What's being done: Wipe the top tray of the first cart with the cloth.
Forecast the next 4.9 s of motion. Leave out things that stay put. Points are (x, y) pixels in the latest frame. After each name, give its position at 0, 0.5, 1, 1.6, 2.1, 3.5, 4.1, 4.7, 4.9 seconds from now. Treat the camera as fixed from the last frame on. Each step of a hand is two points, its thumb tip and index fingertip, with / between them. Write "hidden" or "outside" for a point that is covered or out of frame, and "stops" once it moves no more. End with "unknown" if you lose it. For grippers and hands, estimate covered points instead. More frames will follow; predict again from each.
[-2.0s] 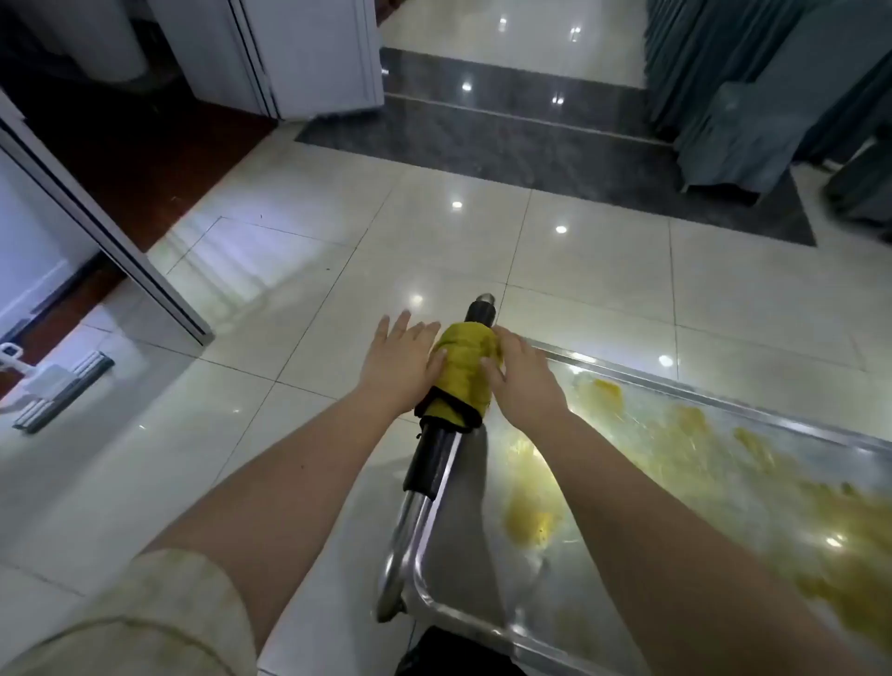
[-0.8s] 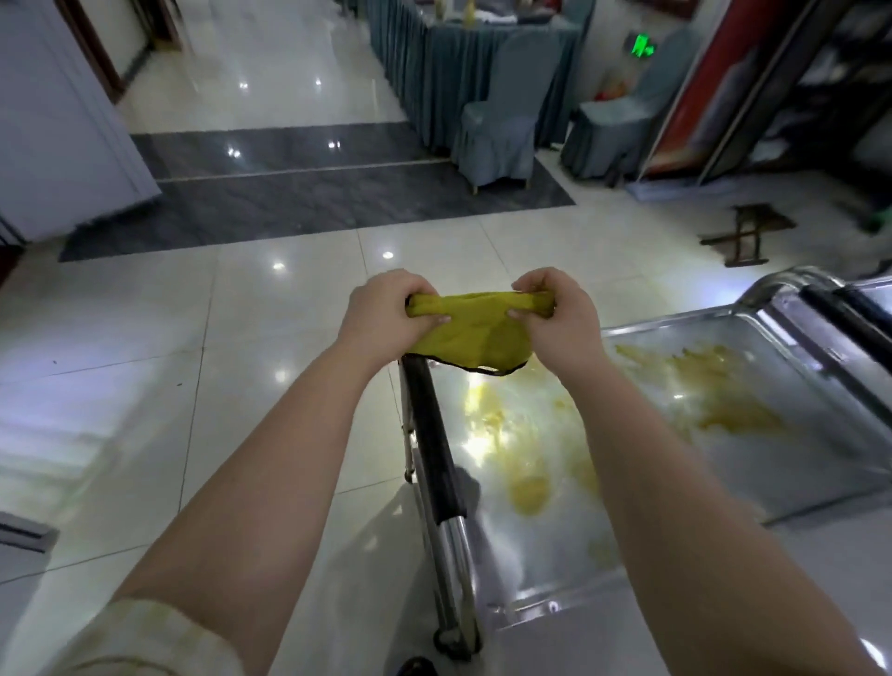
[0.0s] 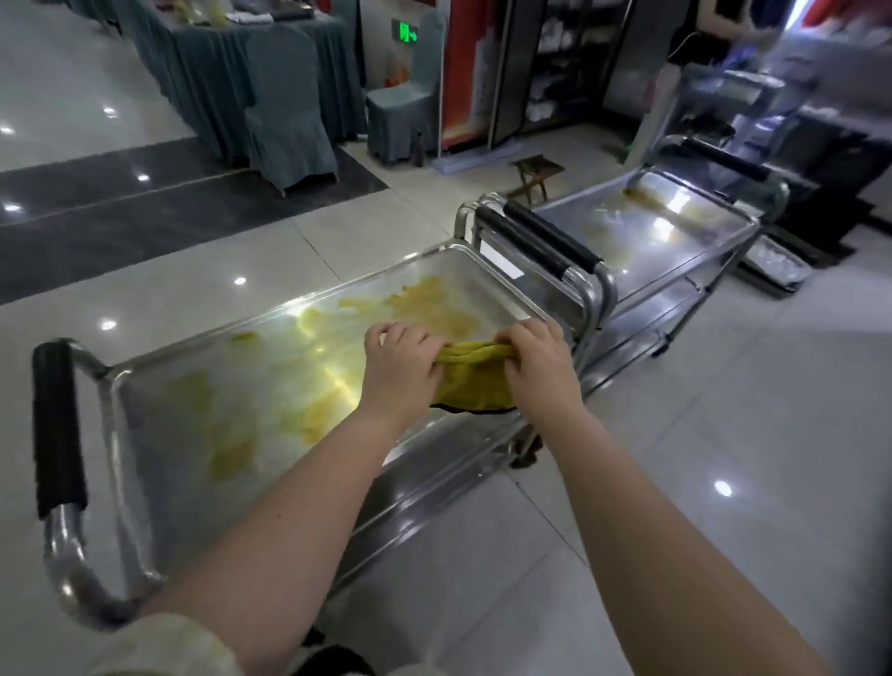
yellow cloth with black trim: (474, 375) (513, 358) (520, 332) (508, 335) (501, 331) (473, 333) (437, 307) (401, 275) (414, 294)
left hand: (434, 369)/(448, 349) (490, 348)/(496, 337) (498, 312)/(497, 310) (456, 339)/(442, 322) (428, 324)/(415, 310) (388, 309)/(376, 296) (383, 309)/(371, 295) (375, 313)/(356, 299) (372, 314)/(356, 300)
right hand: (516, 357)/(500, 341) (561, 344)/(536, 332) (548, 300)/(528, 295) (493, 340)/(485, 313) (485, 336)/(479, 316) (457, 339)/(447, 322) (425, 315)/(414, 299) (386, 283)/(380, 269) (401, 303)/(391, 288)

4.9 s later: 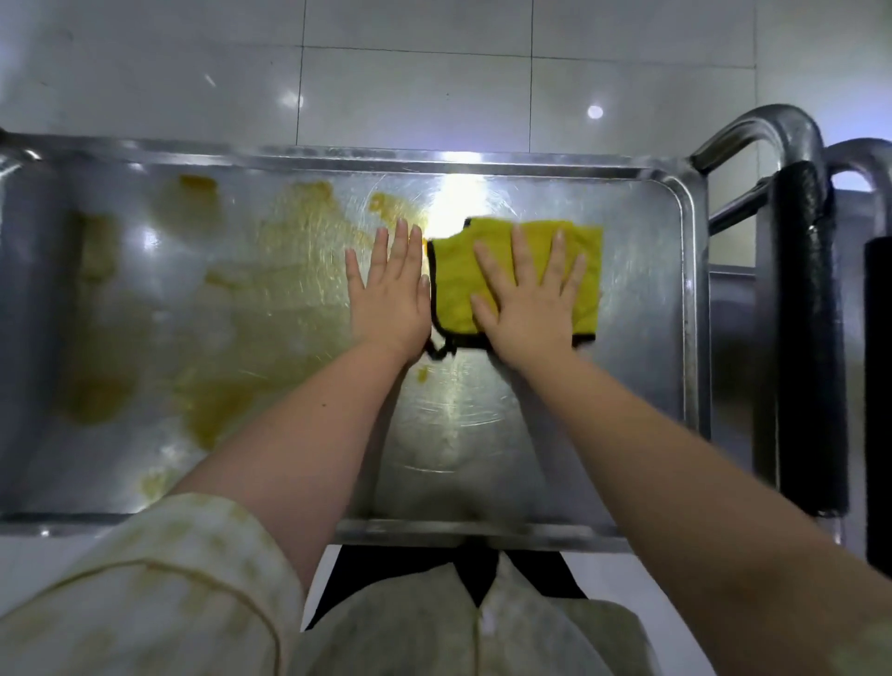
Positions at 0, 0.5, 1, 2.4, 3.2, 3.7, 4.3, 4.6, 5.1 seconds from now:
yellow cloth with black trim: (514, 282) (483, 376) (464, 339) (526, 227) (456, 312) (560, 330) (646, 366) (421, 415) (635, 449)
left hand: (418, 275)/(410, 228) (384, 288)/(385, 242) (366, 275)/(361, 228) (389, 279)/(382, 233) (368, 282)/(372, 230) (380, 281)/(375, 234) stops
right hand: (475, 292)/(484, 243) (442, 385)/(448, 333) (425, 357)/(428, 305) (477, 227)/(495, 183) (403, 327)/(412, 279) (514, 323)/(538, 280) (603, 356)/(623, 317) (378, 443)/(372, 396) (592, 438)/(613, 392)

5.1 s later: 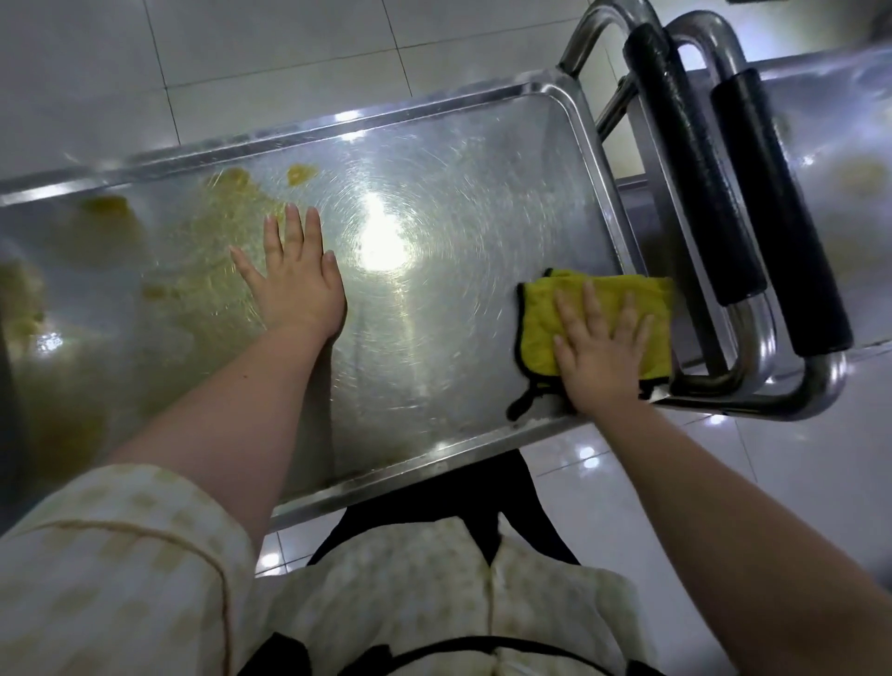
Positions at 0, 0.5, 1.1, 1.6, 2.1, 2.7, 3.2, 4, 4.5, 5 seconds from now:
yellow cloth with black trim: (594, 330) (549, 366) (414, 398) (369, 389) (321, 299) (313, 432) (257, 227) (213, 205) (215, 393) (173, 297)
left hand: (321, 253)/(305, 211) (320, 252)/(306, 210) (272, 288)/(247, 243) (179, 301)/(167, 256) (166, 281)/(153, 239) (165, 283)/(151, 240) (143, 287)/(116, 241) (72, 298)/(54, 254) stops
right hand: (555, 333)/(560, 291) (518, 381)/(516, 337) (383, 436)/(362, 391) (331, 405)/(326, 356) (283, 312)/(280, 267) (278, 469)/(268, 420) (210, 245)/(213, 202) (160, 220)/(168, 180) (177, 424)/(165, 377) (126, 316)/(127, 268)

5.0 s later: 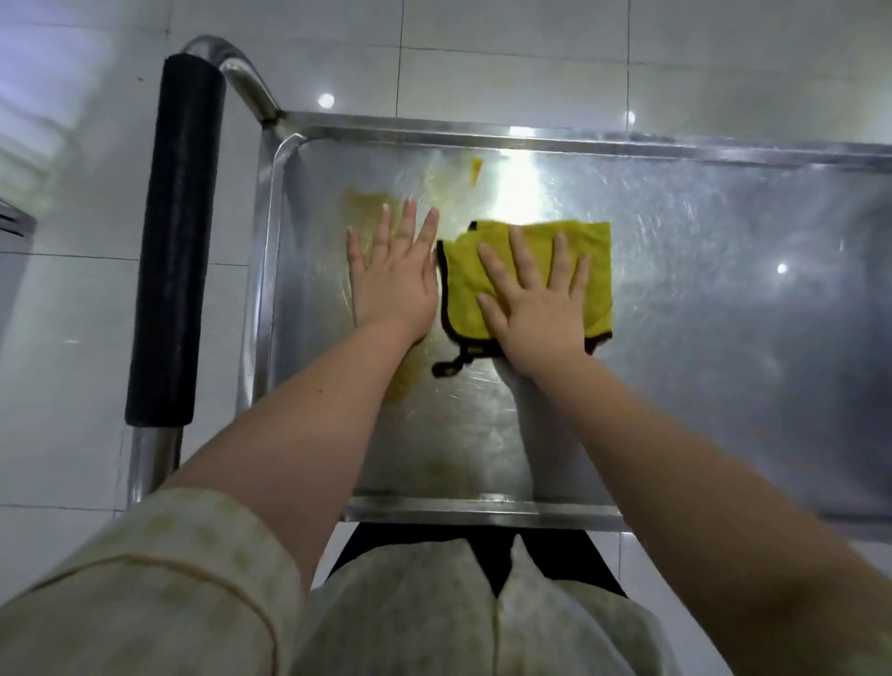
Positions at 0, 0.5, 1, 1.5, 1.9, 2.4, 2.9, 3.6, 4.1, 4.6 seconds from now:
yellow cloth with black trim: (525, 286) (539, 431) (663, 438) (687, 447) (551, 419) (747, 338) (600, 250) (488, 193) (482, 196) (439, 187)
left hand: (426, 254)/(428, 208) (445, 259)/(430, 209) (449, 255)/(428, 203) (453, 257)/(436, 205) (451, 256)/(434, 205) (451, 254)/(434, 203) (441, 246)/(432, 202) (426, 235)/(410, 187) (559, 189)/(535, 146) (516, 188)/(497, 143)
right hand: (481, 291)/(488, 244) (499, 451)/(498, 399) (612, 430)/(629, 384) (643, 458)/(651, 408) (501, 439)/(504, 383) (706, 317)/(737, 285) (561, 255)/(568, 212) (446, 190)/(455, 146) (585, 208)/(595, 169) (556, 223)/(569, 176)

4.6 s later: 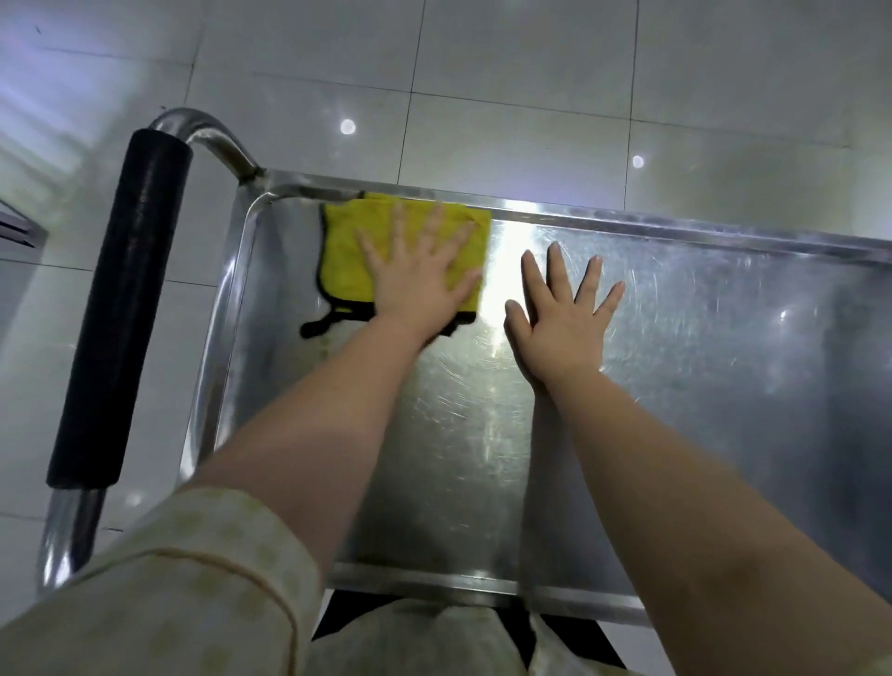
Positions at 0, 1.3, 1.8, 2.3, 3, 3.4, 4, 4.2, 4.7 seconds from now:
yellow cloth with black trim: (404, 259) (270, 302) (427, 335) (274, 350) (273, 404) (304, 424) (260, 492) (279, 512) (409, 517)
left hand: (479, 267)/(464, 220) (323, 300)/(308, 258) (493, 349)/(488, 301) (340, 348)/(325, 303) (343, 403)/(325, 350) (379, 418)/(357, 365) (333, 480)/(312, 426) (358, 497)/(330, 443) (476, 538)/(461, 472)
right hand: (518, 301)/(534, 256) (519, 299)/(527, 260) (524, 371)/(544, 324) (520, 372)/(540, 325) (529, 371)/(541, 325) (539, 465)/(554, 412) (542, 463)/(550, 412) stops

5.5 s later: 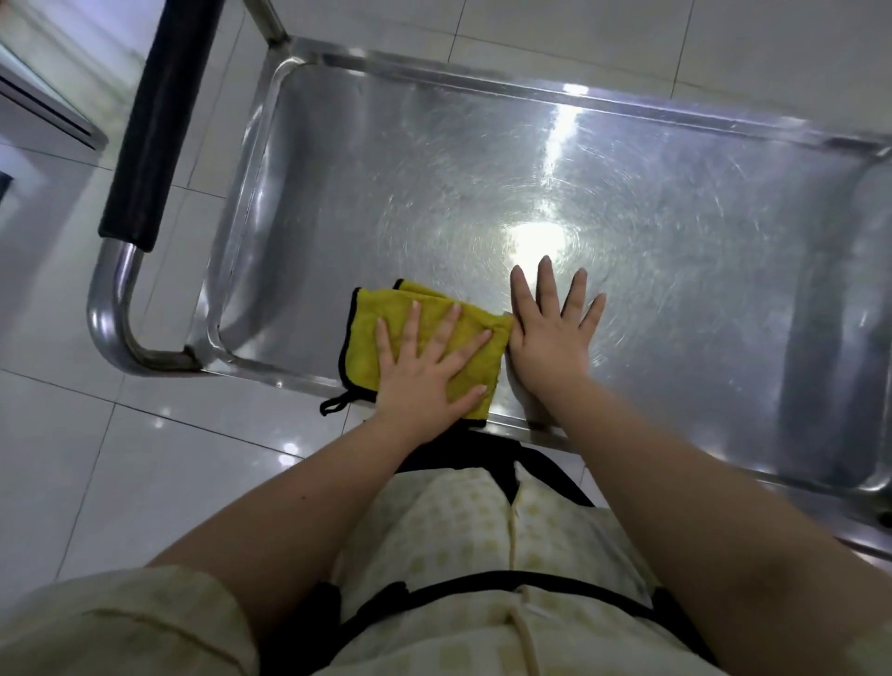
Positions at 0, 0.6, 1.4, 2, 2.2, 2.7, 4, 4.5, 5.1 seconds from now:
yellow cloth with black trim: (425, 351) (427, 218) (361, 330) (320, 163) (332, 113) (289, 301) (721, 395) stops
left hand: (483, 384)/(480, 327) (489, 236)/(480, 183) (416, 359)/(417, 311) (375, 182)/(373, 134) (393, 132)/(387, 85) (347, 329)/(345, 280) (755, 425)/(759, 381) (561, 353)/(558, 308) (727, 352)/(733, 314)
right hand: (515, 313)/(520, 269) (514, 299)/(528, 255) (496, 279)/(509, 243) (465, 267)/(479, 228) (465, 264)/(480, 225) (464, 262)/(477, 224) (803, 391)/(812, 353) (685, 385)/(730, 340) (770, 368)/(795, 345)

